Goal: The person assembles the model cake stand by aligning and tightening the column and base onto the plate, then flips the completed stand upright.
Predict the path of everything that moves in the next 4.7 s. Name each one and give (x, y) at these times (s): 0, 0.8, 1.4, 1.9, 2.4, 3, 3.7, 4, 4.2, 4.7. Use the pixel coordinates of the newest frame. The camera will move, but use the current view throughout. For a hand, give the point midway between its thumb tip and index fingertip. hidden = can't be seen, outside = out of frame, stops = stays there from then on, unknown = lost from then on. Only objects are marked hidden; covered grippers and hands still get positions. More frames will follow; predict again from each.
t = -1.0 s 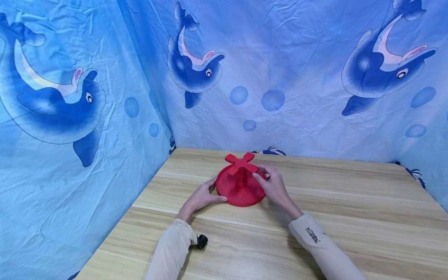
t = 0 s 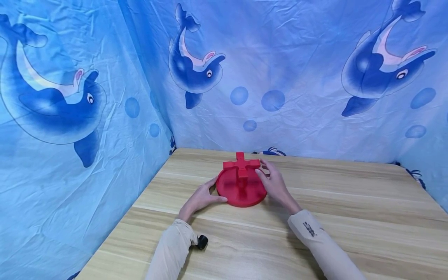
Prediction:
right hand: (255, 165) (254, 164) (253, 169) (252, 171) (251, 172) (251, 173) (262, 182) (262, 186) stops

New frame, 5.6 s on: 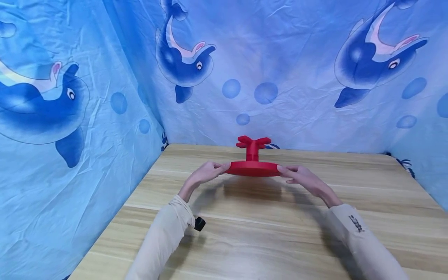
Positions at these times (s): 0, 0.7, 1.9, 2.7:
red round cake stand plate: (253, 169) (260, 173) (264, 169) (264, 168)
red cross-shaped base with column: (253, 143) hidden hidden (261, 194)
left hand: (225, 171) (230, 166) stops
right hand: (276, 170) (282, 169) (289, 165) (288, 168)

